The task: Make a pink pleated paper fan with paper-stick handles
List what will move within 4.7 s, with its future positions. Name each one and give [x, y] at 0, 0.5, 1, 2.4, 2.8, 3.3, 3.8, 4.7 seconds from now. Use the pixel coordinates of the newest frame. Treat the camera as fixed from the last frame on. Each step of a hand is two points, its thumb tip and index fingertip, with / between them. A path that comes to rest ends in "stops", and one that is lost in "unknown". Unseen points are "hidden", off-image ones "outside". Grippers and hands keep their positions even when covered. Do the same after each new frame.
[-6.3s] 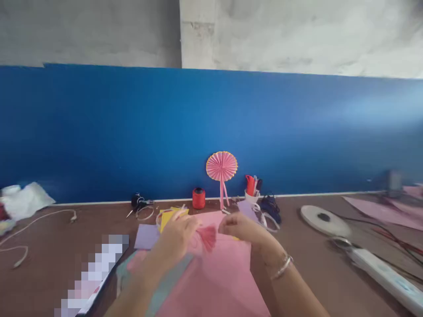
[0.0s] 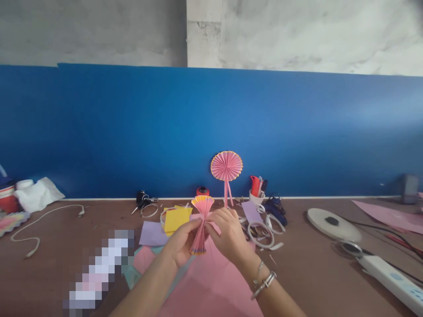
pink pleated paper bundle with yellow edges: [202, 224] [203, 224] [202, 224] [201, 226] [198, 223] [196, 221] [191, 217] [204, 230]
left hand: [202, 219]/[203, 220] [202, 221]/[203, 222] [203, 220]/[204, 221] [203, 219]/[205, 219] [198, 218]/[200, 217] [195, 216]/[194, 217] [193, 215]/[191, 213] [195, 231]/[200, 235]
right hand: [208, 221]/[207, 224] [210, 221]/[209, 227] [210, 221]/[209, 227] [211, 221]/[208, 228] [206, 228]/[196, 222] [214, 219]/[213, 230] [216, 219]/[215, 229] [213, 224]/[208, 231]

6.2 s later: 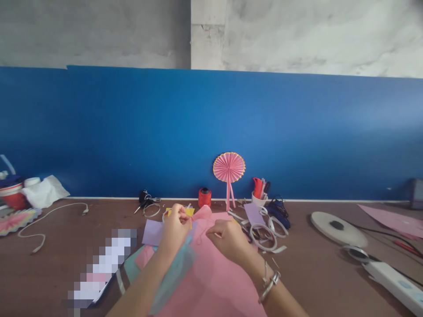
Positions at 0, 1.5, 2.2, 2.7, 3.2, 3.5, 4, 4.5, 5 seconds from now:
pink pleated paper bundle with yellow edges: [198, 217] [216, 261] [199, 219] [215, 243] [216, 241] [205, 216] [203, 219] [205, 224] [218, 248]
length of thin red thread: [202, 235] [215, 234] [201, 237] [213, 228] [215, 233] [203, 234] [203, 233] [207, 232] [215, 231]
left hand: [190, 219]/[185, 215] [213, 265]/[205, 244] [191, 222]/[188, 220] [202, 237]/[210, 238] [211, 238]/[203, 232] [204, 220]/[191, 215] [195, 226]/[193, 220] [195, 230]/[200, 227] [205, 241]/[211, 245]
right hand: [215, 235]/[213, 247] [217, 223]/[216, 230] [216, 238]/[217, 254] [220, 225]/[216, 237] [219, 233]/[220, 240] [213, 232]/[215, 239] [216, 235]/[217, 247] [218, 234]/[218, 247] [219, 228]/[217, 237]

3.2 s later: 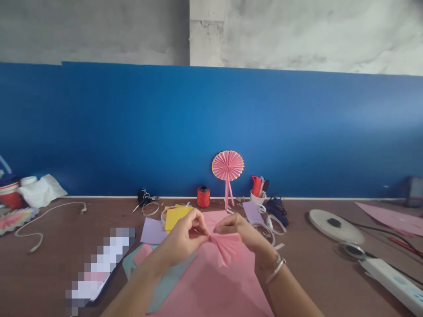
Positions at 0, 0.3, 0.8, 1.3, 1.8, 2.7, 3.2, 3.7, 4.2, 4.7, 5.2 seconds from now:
pink pleated paper bundle with yellow edges: [214, 239] [203, 214] [202, 217] [203, 222] [216, 246] [198, 215] [212, 238] [214, 237] [198, 214] [211, 232] [217, 252]
length of thin red thread: [213, 232] [201, 232] [202, 231] [205, 230] [213, 230] [200, 232] [210, 226] [212, 231] [200, 232] [209, 227] [214, 237]
left hand: [209, 236]/[201, 230] [202, 218]/[189, 213] [193, 224]/[191, 218] [194, 228]/[198, 225] [203, 239]/[209, 243] [190, 221]/[187, 217] [199, 235]/[207, 236] [207, 235]/[200, 229] [191, 220]/[186, 216] [199, 233]/[206, 233] [207, 245]/[210, 245]
right hand: [217, 231]/[218, 238] [211, 230]/[213, 237] [215, 233]/[215, 245] [216, 232]/[216, 245] [217, 226]/[215, 235] [212, 233]/[211, 245] [218, 225]/[214, 234] [217, 231]/[216, 237] [211, 234]/[212, 247] [216, 228]/[213, 236] [219, 236]/[217, 239]

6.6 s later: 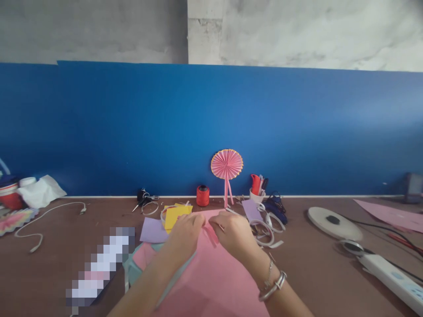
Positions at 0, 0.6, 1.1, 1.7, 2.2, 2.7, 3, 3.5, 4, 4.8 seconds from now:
pink pleated paper bundle with yellow edges: [208, 230] [204, 235] [210, 244] [200, 209] [197, 213] [197, 212] [202, 216] [210, 235] [212, 239] [186, 206]
length of thin red thread: [208, 223] [205, 228] [210, 227] [207, 229] [207, 224] [205, 224] [205, 223] [208, 222] [210, 222] [207, 213]
left hand: [192, 228]/[202, 230] [190, 231]/[199, 230] [194, 239]/[204, 244] [198, 216]/[187, 211] [197, 216]/[195, 208] [194, 217]/[190, 208] [192, 222]/[198, 212] [200, 233]/[208, 230] [199, 235]/[208, 237] [189, 208]/[189, 203]
right hand: [217, 223]/[215, 233] [216, 227]/[217, 242] [216, 224]/[212, 234] [208, 226]/[209, 233] [212, 222]/[216, 235] [220, 227]/[220, 240] [216, 223]/[217, 237] [216, 220]/[212, 229] [216, 219]/[213, 227] [218, 217]/[215, 216]

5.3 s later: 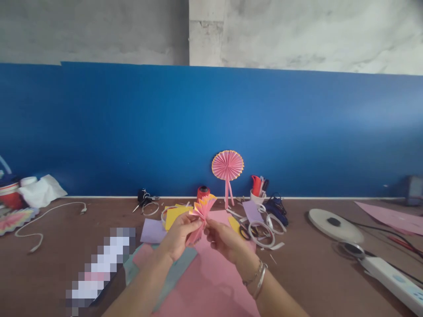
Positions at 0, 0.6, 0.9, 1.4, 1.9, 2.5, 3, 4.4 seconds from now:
pink pleated paper bundle with yellow edges: [201, 217] [214, 235] [205, 249] [200, 256] [204, 249] [205, 250] [205, 251] [207, 230]
length of thin red thread: [206, 224] [211, 226] [205, 234] [203, 235] [204, 232] [205, 234] [204, 236] [201, 231]
left hand: [204, 219]/[204, 221] [209, 227]/[214, 231] [202, 240]/[208, 243] [205, 236]/[212, 230] [201, 242]/[210, 226] [203, 241]/[204, 245] [201, 242]/[204, 243] [194, 230]/[194, 233]
right hand: [205, 219]/[203, 227] [209, 227]/[212, 229] [206, 230]/[206, 232] [201, 244]/[201, 246] [205, 231]/[204, 237] [204, 241]/[205, 242] [206, 244]/[207, 243] [209, 229]/[211, 230]

